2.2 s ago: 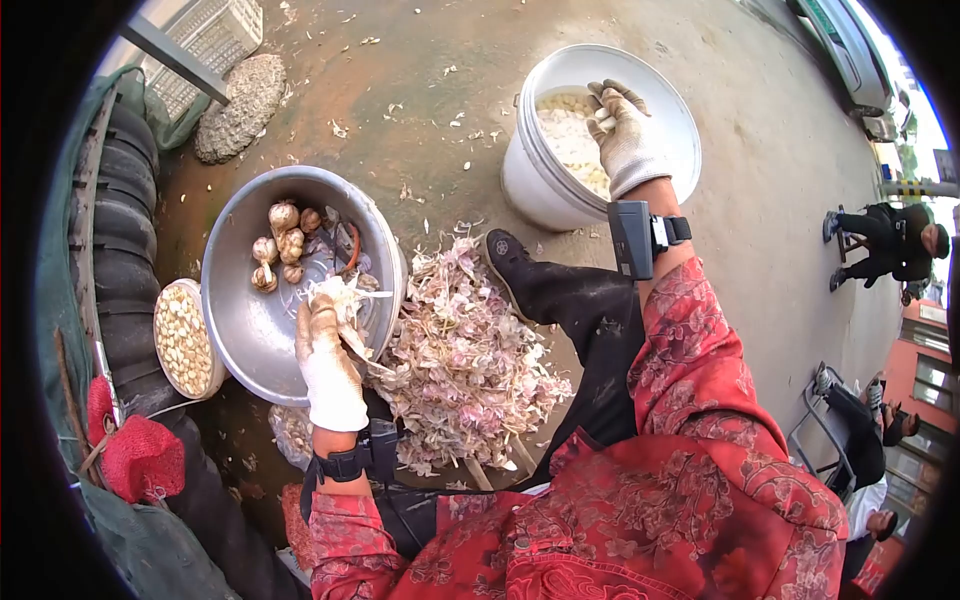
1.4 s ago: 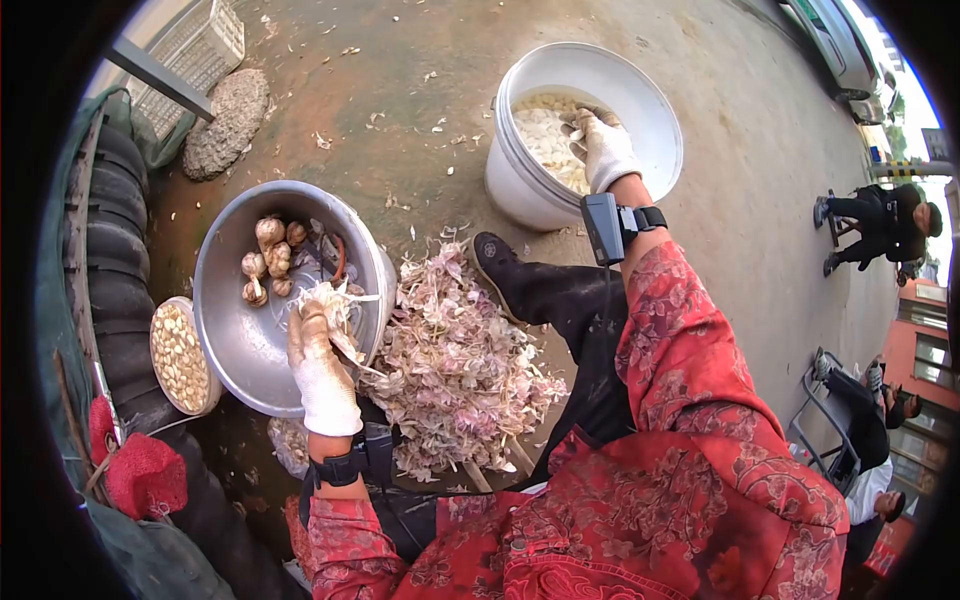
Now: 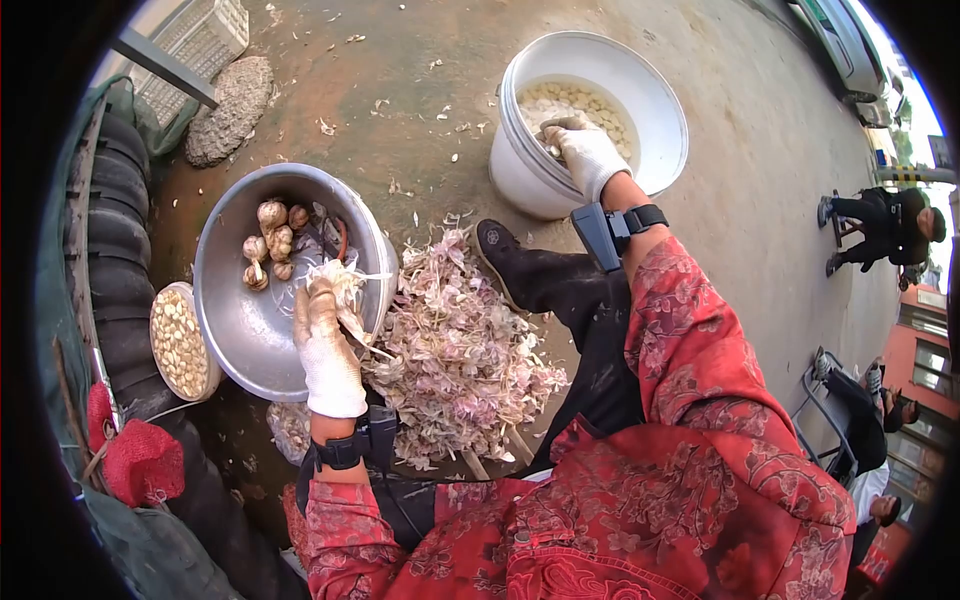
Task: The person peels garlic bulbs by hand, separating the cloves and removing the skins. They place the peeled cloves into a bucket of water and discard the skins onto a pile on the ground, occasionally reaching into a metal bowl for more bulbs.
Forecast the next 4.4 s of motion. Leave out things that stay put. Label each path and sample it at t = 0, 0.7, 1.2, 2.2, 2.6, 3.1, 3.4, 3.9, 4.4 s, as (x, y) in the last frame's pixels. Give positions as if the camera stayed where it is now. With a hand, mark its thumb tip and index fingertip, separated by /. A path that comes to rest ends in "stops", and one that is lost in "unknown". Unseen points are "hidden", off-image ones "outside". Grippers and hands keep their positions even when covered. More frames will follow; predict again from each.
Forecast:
handful of garlic skins and stalk: (339, 288) (338, 292) (355, 306) (368, 310) (409, 342) hidden hidden hidden hidden
single garlic clove: hidden hidden hidden hidden hidden (418, 260) (438, 234) hidden hidden
left hand: (324, 289)/(328, 280) (318, 296)/(322, 284) (341, 312)/(343, 298) (354, 315)/(359, 322) (401, 341)/(395, 338) (431, 386)/(430, 371) (429, 388)/(430, 376) (425, 402)/(426, 397) (422, 412)/(426, 392)
right hand: (551, 134)/(543, 130) (538, 95)/(529, 92) (477, 286)/(478, 285) (460, 299)/(459, 294) (429, 269)/(441, 283) (419, 233)/(410, 250) (454, 221)/(440, 219) (479, 148)/(470, 154) (319, 294)/(308, 281)

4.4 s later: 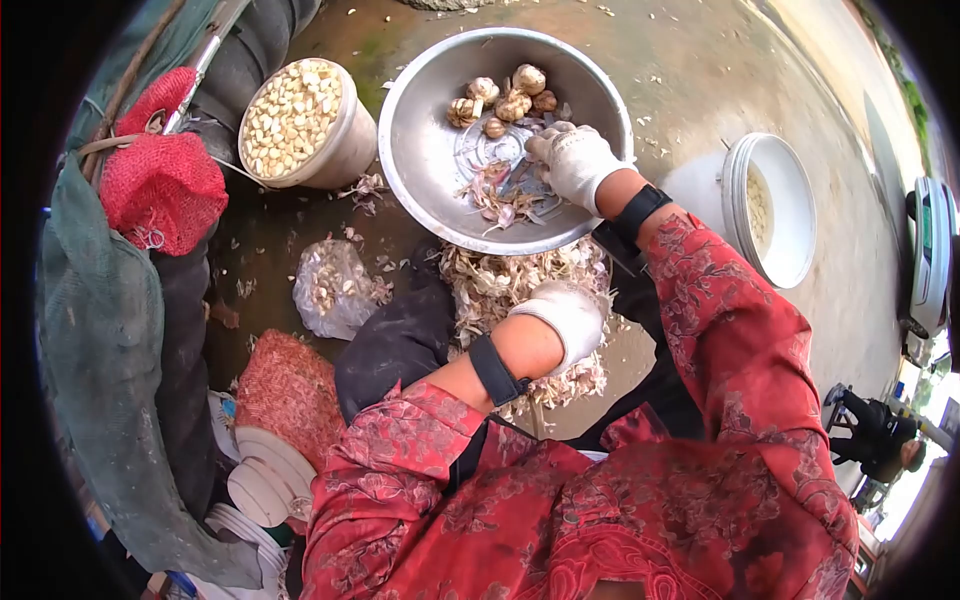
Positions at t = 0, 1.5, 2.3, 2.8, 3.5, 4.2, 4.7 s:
garlic bulb: (528, 78) (539, 86) (524, 262) (509, 369) (539, 416) (575, 453) (567, 431)
red-handled scissors: hidden (576, 98) (597, 301) (594, 390) (597, 431) hidden hidden
left hand: (578, 332)/(585, 318) (577, 298)/(569, 291) (535, 296)/(533, 244) (532, 410)/(515, 355) (565, 454)/(542, 416) (589, 493)/(598, 440) (558, 438)/(577, 411)
right hand: (544, 172)/(537, 155) (539, 89)/(553, 65) (605, 280)/(574, 278) (582, 407)/(566, 392) (597, 472)/(589, 447) (605, 477)/(583, 453) (583, 488)/(577, 458)

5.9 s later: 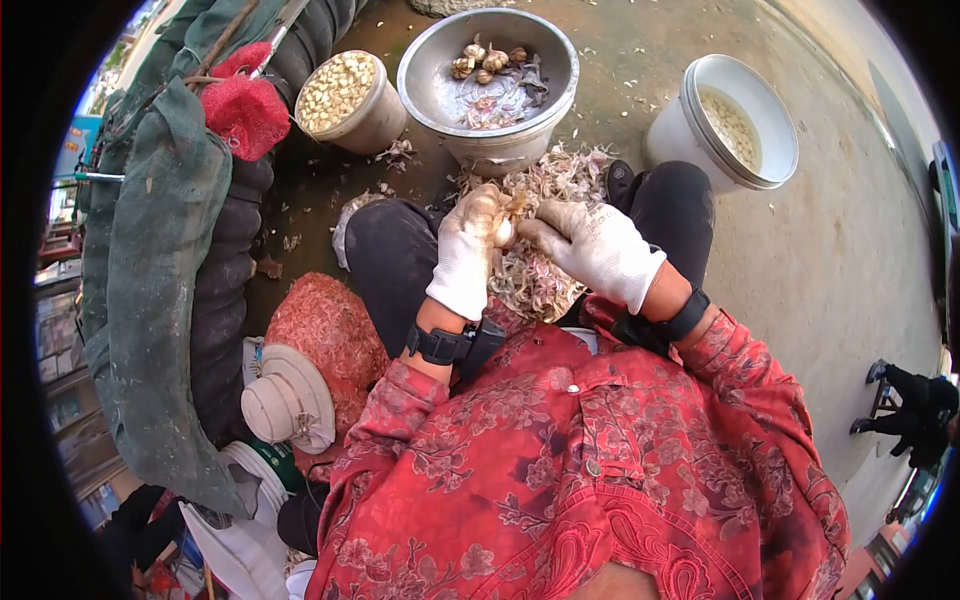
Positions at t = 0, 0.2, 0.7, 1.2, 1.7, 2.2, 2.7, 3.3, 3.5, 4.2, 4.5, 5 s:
garlic bulb: (507, 226) (509, 228) (507, 225) (495, 228) (512, 245) (522, 245) (517, 242) (504, 233) (495, 229) (511, 251) stops
left hand: (487, 194)/(509, 198) (490, 195)/(516, 206) (483, 193)/(513, 198) (477, 187)/(509, 198) (499, 197)/(518, 209) (506, 207)/(531, 222) (509, 209)/(528, 222) (487, 197)/(525, 207) (475, 190)/(521, 202) (490, 201)/(519, 212) (510, 211)/(527, 225) (508, 203)/(526, 225)
right hand: (529, 235)/(536, 229) (517, 239)/(512, 226) (516, 279)/(523, 259) (536, 218)/(531, 209) (526, 238)/(516, 234) (535, 228)/(520, 242) (520, 243)/(517, 245) (517, 315)/(521, 289) (527, 291)/(522, 261) (539, 242)/(536, 232) (532, 255)/(521, 250) (525, 259)/(515, 259)

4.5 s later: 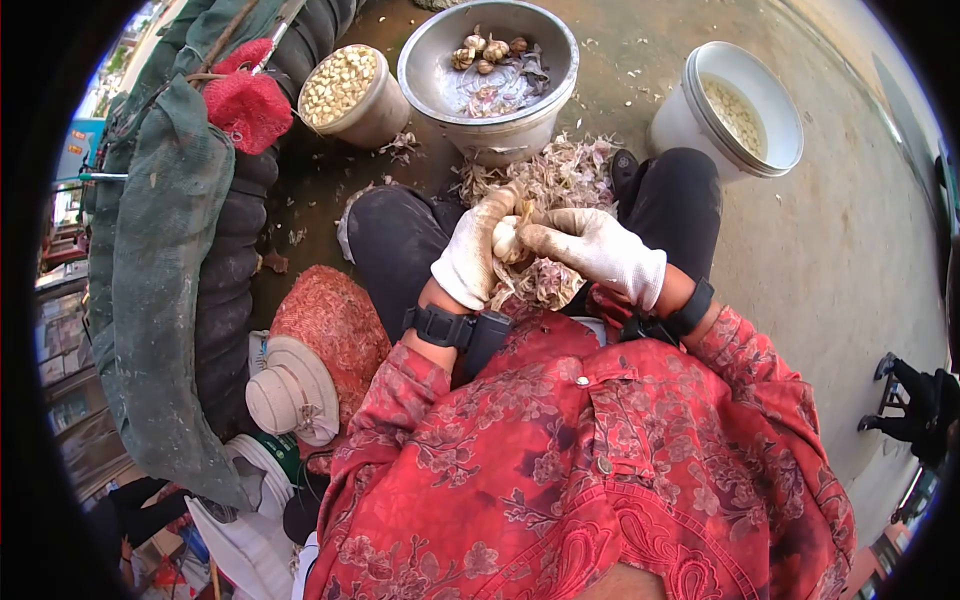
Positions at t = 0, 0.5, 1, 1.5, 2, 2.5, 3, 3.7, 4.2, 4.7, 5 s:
garlic bulb: (510, 238) (506, 238) (515, 221) (503, 206) (497, 205) (516, 209) (513, 208) (510, 227) (519, 226) stops
left hand: (507, 193)/(524, 207) (505, 185)/(524, 208) (504, 189)/(526, 199) (480, 175)/(505, 172) (465, 170)/(503, 178) (491, 180)/(518, 190) (492, 176)/(528, 190) (487, 185)/(509, 187) (505, 184)/(535, 195) (512, 186)/(535, 201) (512, 187)/(534, 199)
right hand: (529, 235)/(519, 232) (521, 239)/(513, 241) (533, 206)/(530, 230) (511, 252)/(513, 243) (535, 213)/(540, 215) (523, 218)/(524, 212) (519, 265)/(527, 251) (542, 217)/(535, 209) (541, 219)/(526, 235) (532, 216)/(528, 243) (525, 218)/(521, 234)

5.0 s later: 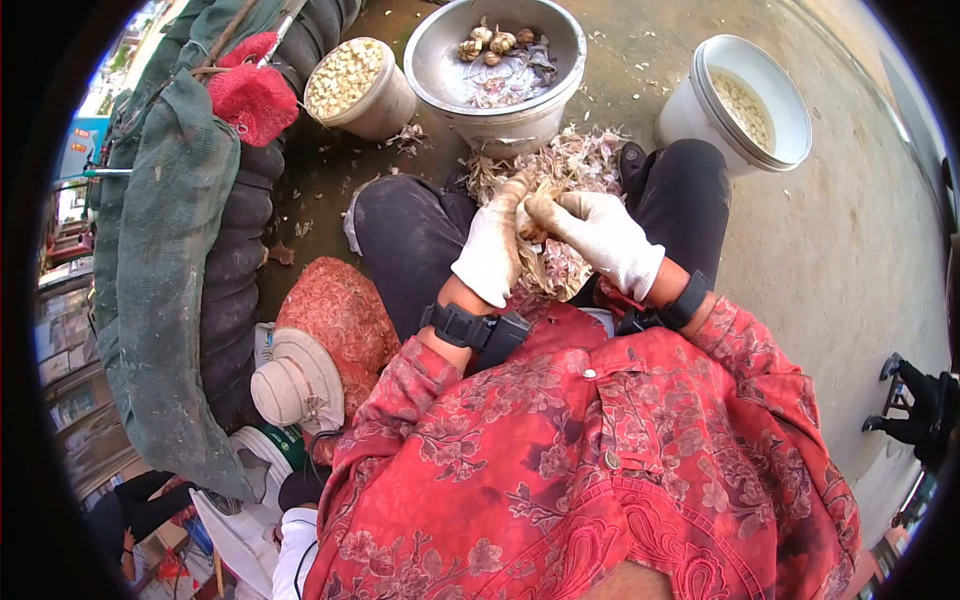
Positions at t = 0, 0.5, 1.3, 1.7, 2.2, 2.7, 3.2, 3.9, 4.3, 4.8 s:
garlic bulb: (531, 219) (525, 211) (514, 220) (523, 232) (526, 220) (516, 222) (500, 216) (510, 230) (514, 233) (495, 217)
left hand: (520, 176)/(542, 188) (504, 172)/(532, 181) (498, 176)/(520, 180) (518, 191)/(539, 191) (513, 198)/(536, 196) (494, 188)/(517, 189) (484, 181)/(522, 192) (496, 190)/(517, 197) (501, 193)/(524, 204) (478, 177)/(518, 194)
right hand: (533, 207)/(529, 224) (521, 277)/(534, 262) (546, 226)/(544, 215) (530, 251)/(526, 241) (529, 228)/(523, 240) (514, 259)/(528, 250) (526, 276)/(523, 251) (525, 240)/(521, 223) (516, 247)/(515, 247) (526, 243)/(525, 235)

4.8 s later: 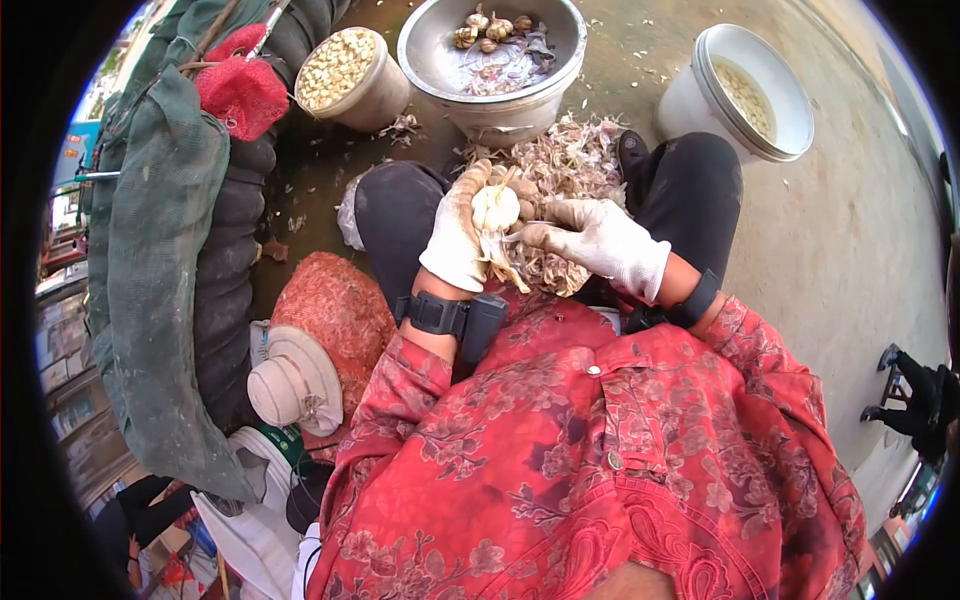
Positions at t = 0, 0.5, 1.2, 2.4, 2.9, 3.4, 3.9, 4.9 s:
garlic bulb: (495, 207) (513, 221) (499, 202) (448, 57) (449, 37) (452, 34) (457, 34) (460, 39)
left hand: (477, 166)/(519, 182) (502, 173)/(524, 190) (488, 166)/(531, 179) (423, 40)/(454, 34) (430, 29)/(448, 23) stops
right hand: (529, 233)/(527, 225) (522, 226)/(513, 225) (534, 271)/(539, 254) (501, 58)/(505, 60) (463, 15)/(474, 35) (466, 35)/(468, 33) (472, 42)/(464, 19) (473, 27)/(475, 39)

